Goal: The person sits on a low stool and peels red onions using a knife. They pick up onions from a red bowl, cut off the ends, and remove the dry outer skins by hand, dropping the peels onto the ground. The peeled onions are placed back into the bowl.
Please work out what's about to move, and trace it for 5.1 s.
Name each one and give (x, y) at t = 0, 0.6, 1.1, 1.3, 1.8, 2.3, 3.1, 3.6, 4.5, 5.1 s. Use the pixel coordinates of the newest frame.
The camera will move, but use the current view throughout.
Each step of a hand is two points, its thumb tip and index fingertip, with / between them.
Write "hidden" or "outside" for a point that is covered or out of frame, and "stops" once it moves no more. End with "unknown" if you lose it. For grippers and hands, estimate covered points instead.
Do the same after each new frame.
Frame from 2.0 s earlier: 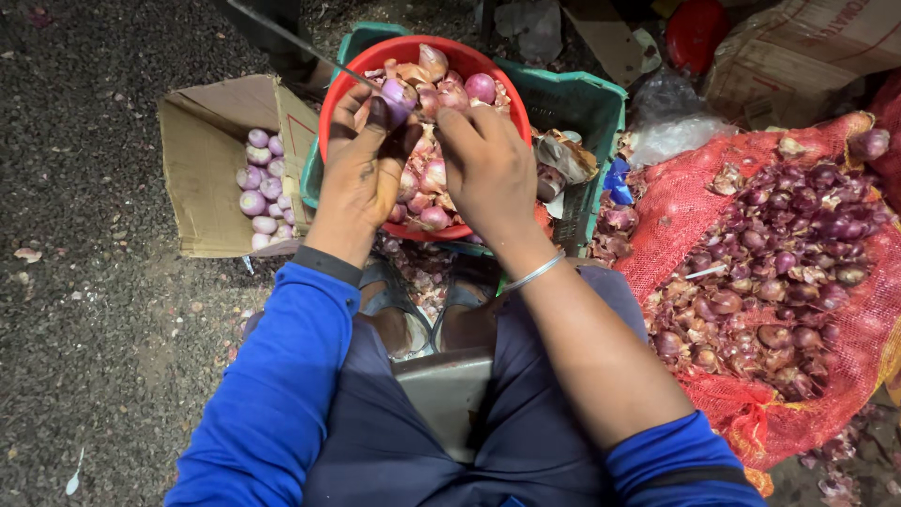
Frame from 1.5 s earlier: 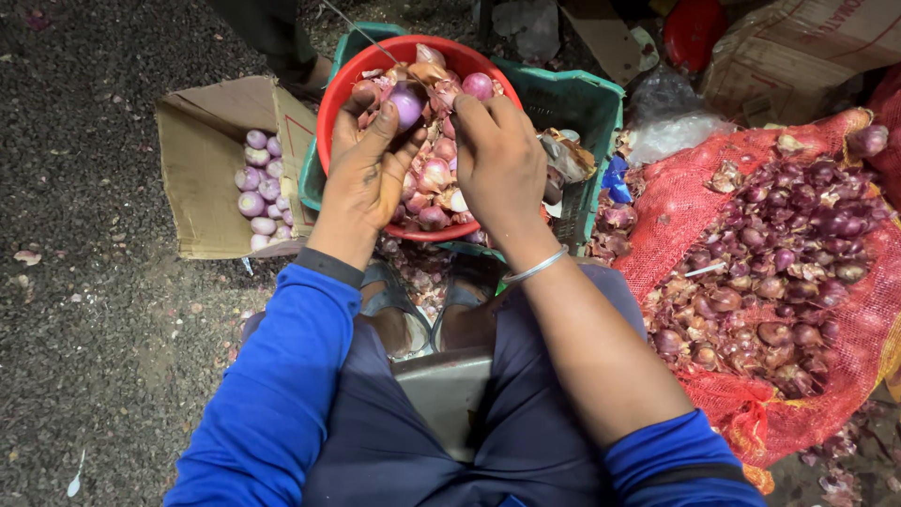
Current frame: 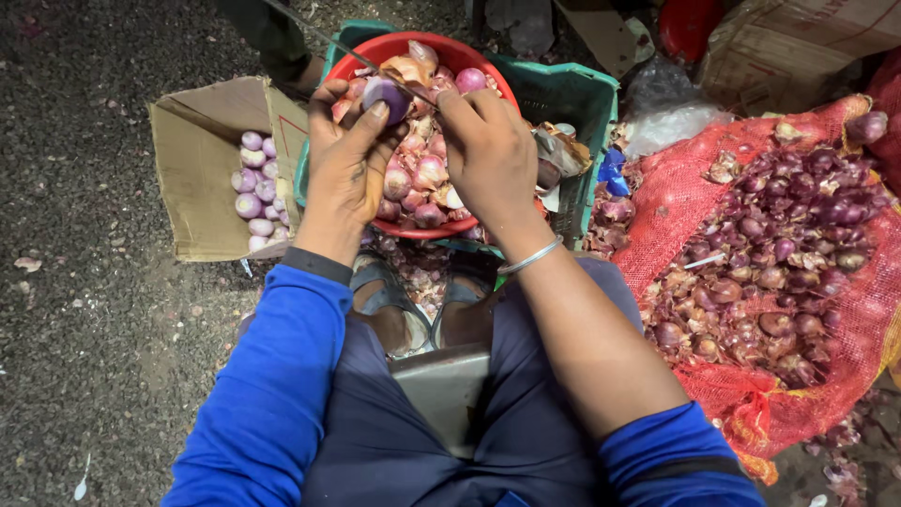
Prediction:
long-bladed knife: (363, 61) (359, 72) (435, 53) (449, 56) (442, 57) (429, 64) (512, 56) (443, 67) (385, 67) (458, 61)
small peeled purple onion: (386, 99) (385, 105) (408, 118) (410, 119) (417, 132) (405, 125) (417, 134) (408, 119) (390, 107) (393, 103)
left hand: (380, 114)/(342, 84) (379, 115)/(350, 87) (399, 122)/(374, 98) (408, 128)/(378, 99) (410, 136)/(388, 101) (403, 130)/(377, 97) (404, 141)/(396, 95) (421, 140)/(381, 83) (399, 124)/(354, 79) (399, 123)/(349, 82)
right hand: (451, 131)/(443, 97) (443, 130)/(438, 107) (439, 119)/(444, 105) (440, 119)/(448, 111) (453, 114)/(464, 106) (430, 128)/(443, 107) (495, 93)/(508, 79) (433, 128)/(449, 83) (443, 122)/(439, 97) (467, 119)/(463, 91)

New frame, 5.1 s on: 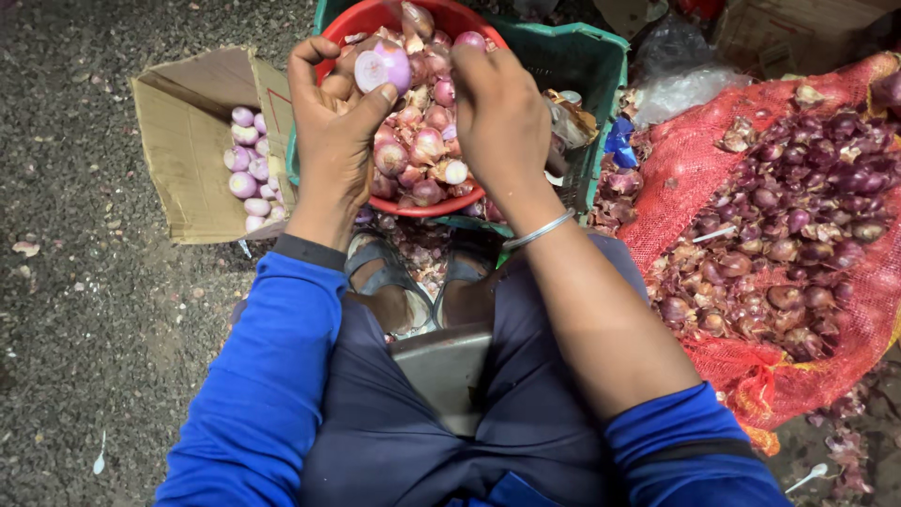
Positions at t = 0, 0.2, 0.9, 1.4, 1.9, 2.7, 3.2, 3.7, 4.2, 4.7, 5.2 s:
long-bladed knife: (452, 21) (476, 18) (357, 54) (390, 31) (447, 36) (508, 25) (363, 54) (385, 36) (371, 45) (371, 45) (353, 59)
small peeled purple onion: (383, 70) (385, 77) (376, 76) (383, 76) (409, 90) (399, 76) (378, 66) (379, 68) (378, 68) (379, 69) (371, 67)
left hand: (390, 93)/(334, 48) (390, 102)/(340, 41) (385, 100)/(357, 52) (390, 101)/(357, 51) (413, 122)/(387, 60) (391, 87)/(388, 38) (391, 82)/(360, 42) (388, 81)/(365, 44) (385, 81)/(363, 48) (388, 81)/(367, 49) (378, 85)/(360, 58)
right hand: (463, 86)/(458, 56) (474, 70)/(494, 46) (426, 102)/(421, 81) (449, 93)/(445, 69) (430, 83)/(439, 75) (495, 59)/(524, 30) (420, 96)/(419, 73) (439, 84)/(436, 55) (428, 92)/(428, 63) (433, 90)/(431, 65) (423, 96)/(417, 70)

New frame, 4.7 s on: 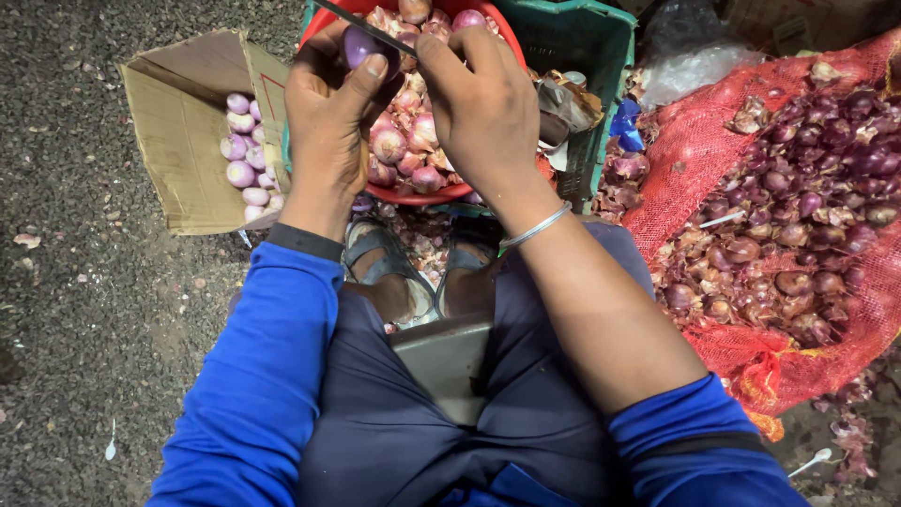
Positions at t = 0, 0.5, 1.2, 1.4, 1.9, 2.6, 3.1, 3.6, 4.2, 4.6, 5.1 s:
long-bladed knife: (359, 23) (340, 39) (337, 36) (339, 34) (423, 2) outside (486, 10) outside outside (360, 32) outside
small peeled purple onion: (369, 49) (361, 47) (357, 47) (359, 46) (366, 42) (399, 67) (394, 122) (360, 71) (348, 44) (365, 55) (369, 54)
left hand: (379, 62)/(357, 28) (369, 67)/(349, 39) (367, 73)/(346, 37) (368, 69)/(347, 34) (370, 59)/(350, 14) (405, 90)/(387, 28) (403, 141)/(389, 87) (391, 93)/(377, 35) (376, 70)/(335, 14) (388, 83)/(345, 25) (393, 74)/(350, 18)
right hand: (426, 71)/(423, 44) (416, 78)/(408, 50) (417, 78)/(409, 49) (420, 79)/(409, 46) (442, 43)/(451, 23) (453, 54)/(461, 41) (488, 106)/(504, 105) (445, 64)/(447, 31) (428, 61)/(421, 42) (415, 92)/(403, 53) (426, 71)/(415, 33)

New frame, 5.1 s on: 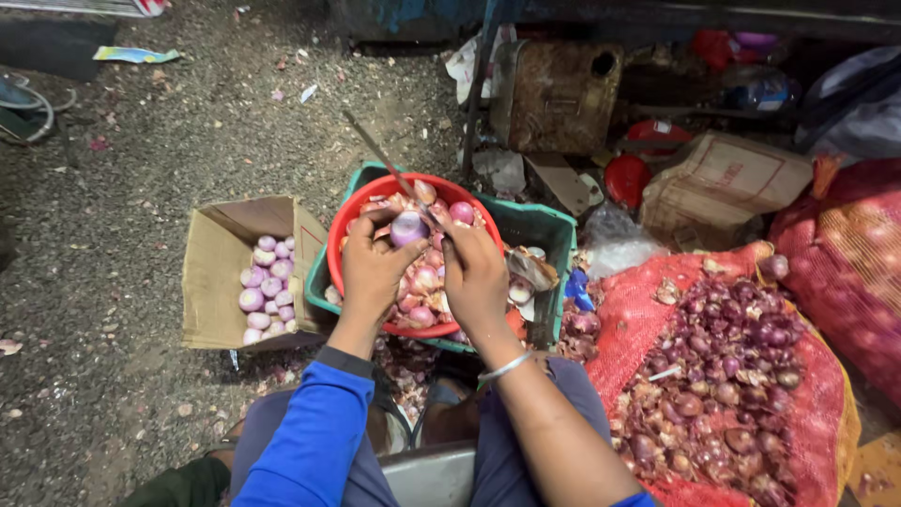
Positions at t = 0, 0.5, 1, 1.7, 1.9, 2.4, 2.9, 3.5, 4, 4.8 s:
long-bladed knife: (408, 189) (406, 189) (457, 189) (534, 183) (537, 179) (397, 204) (401, 197) (397, 197) (421, 191) (449, 185)
left hand: (421, 242)/(400, 209) (422, 247)/(403, 212) (432, 257)/(420, 217) (401, 237)/(414, 216) (393, 240)/(415, 214) (412, 243)/(396, 199) (412, 241)/(379, 206) (400, 240)/(389, 210) (405, 234)/(411, 220) (405, 237)/(419, 217)
right hand: (447, 244)/(444, 224) (448, 245)/(445, 225) (439, 245)/(442, 242) (495, 224)/(501, 213) (506, 232)/(533, 204) (444, 249)/(443, 229) (449, 250)/(448, 228) (445, 251)/(442, 229) (447, 240)/(447, 223) (461, 229)/(462, 217)

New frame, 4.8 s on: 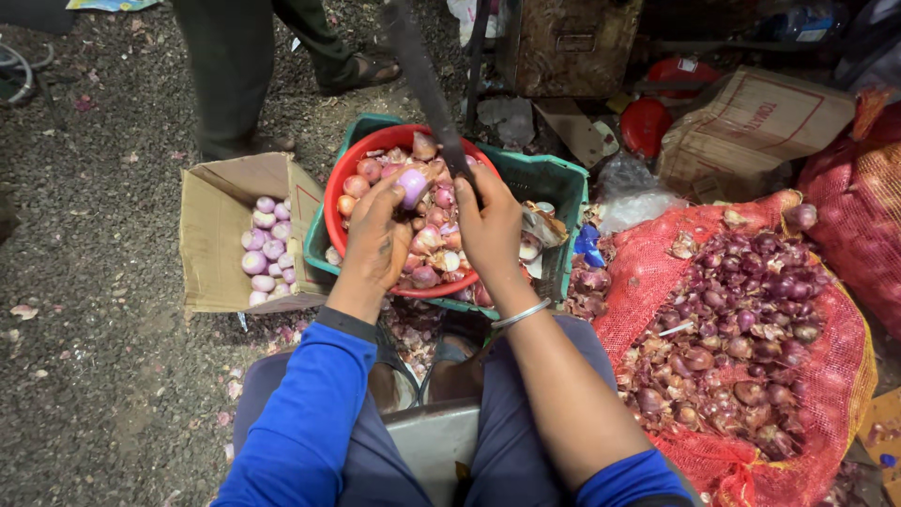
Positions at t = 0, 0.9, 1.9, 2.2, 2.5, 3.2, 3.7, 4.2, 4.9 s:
long-bladed knife: (445, 130) (579, 167) (492, 178) (501, 169) (500, 160) (423, 155) (467, 108) (433, 130) (457, 133)
small peeled purple onion: (411, 187) (326, 175) hidden hidden hidden hidden hidden hidden hidden
large unpeeled red onion: hidden hidden hidden hidden hidden (406, 200) (431, 176) (413, 207) (438, 196)
left hand: (399, 191)/(414, 168) (301, 167)/(339, 159) (383, 224)/(391, 215) (388, 236)/(394, 230) (392, 238)/(386, 216) (376, 200)/(396, 200) (379, 176)/(405, 168) (378, 179)/(392, 186) (424, 263)/(427, 243)
right hand: (459, 179)/(460, 166) (531, 183)/(557, 167) (469, 199)/(477, 188) (469, 198)/(484, 181) (467, 193)/(484, 173) (415, 206)/(421, 181) (425, 205)/(461, 135) (408, 226)/(442, 156) (462, 198)/(466, 148)

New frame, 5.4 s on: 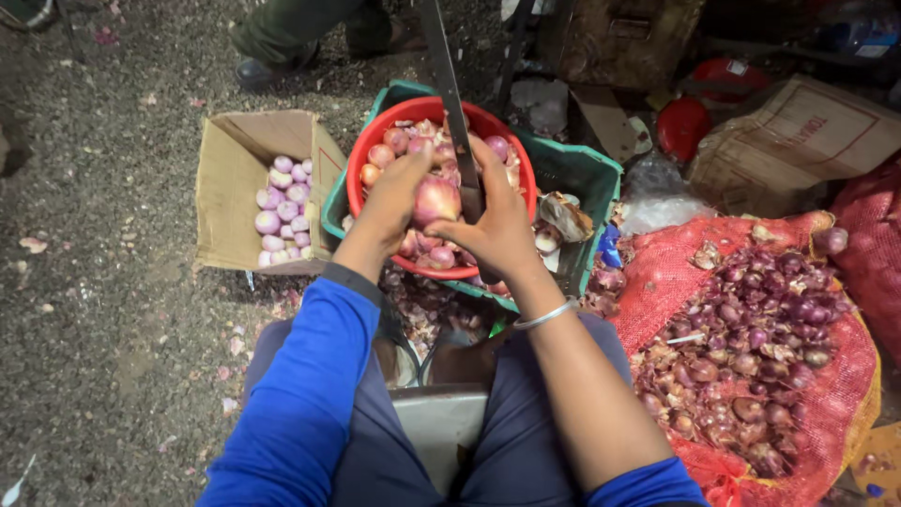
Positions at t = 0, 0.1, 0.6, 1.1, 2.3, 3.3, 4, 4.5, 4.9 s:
long-bladed knife: (455, 120) (473, 114) (419, 126) (422, 131) (446, 131) (394, 165) (417, 171) (396, 163) (552, 123)
large unpeeled red onion: (434, 203) (426, 187) (386, 167) (393, 174) (419, 187) (377, 170) (405, 181) (387, 172) (390, 155)
left hand: (420, 145)/(445, 157) (403, 137)/(429, 157) (330, 113)/(397, 125) (331, 119)/(401, 138) (347, 143)/(425, 157) (316, 150)/(378, 144) (349, 157)/(392, 149) (346, 148)/(394, 140) (361, 136)/(383, 128)
right hand: (425, 233)/(470, 137) (430, 218)/(487, 137) (443, 196)/(440, 184) (443, 201)/(437, 210) (458, 191)/(448, 199) (415, 221)/(410, 237) (425, 213)/(416, 225) (415, 220)/(409, 233) (553, 167)/(564, 156)

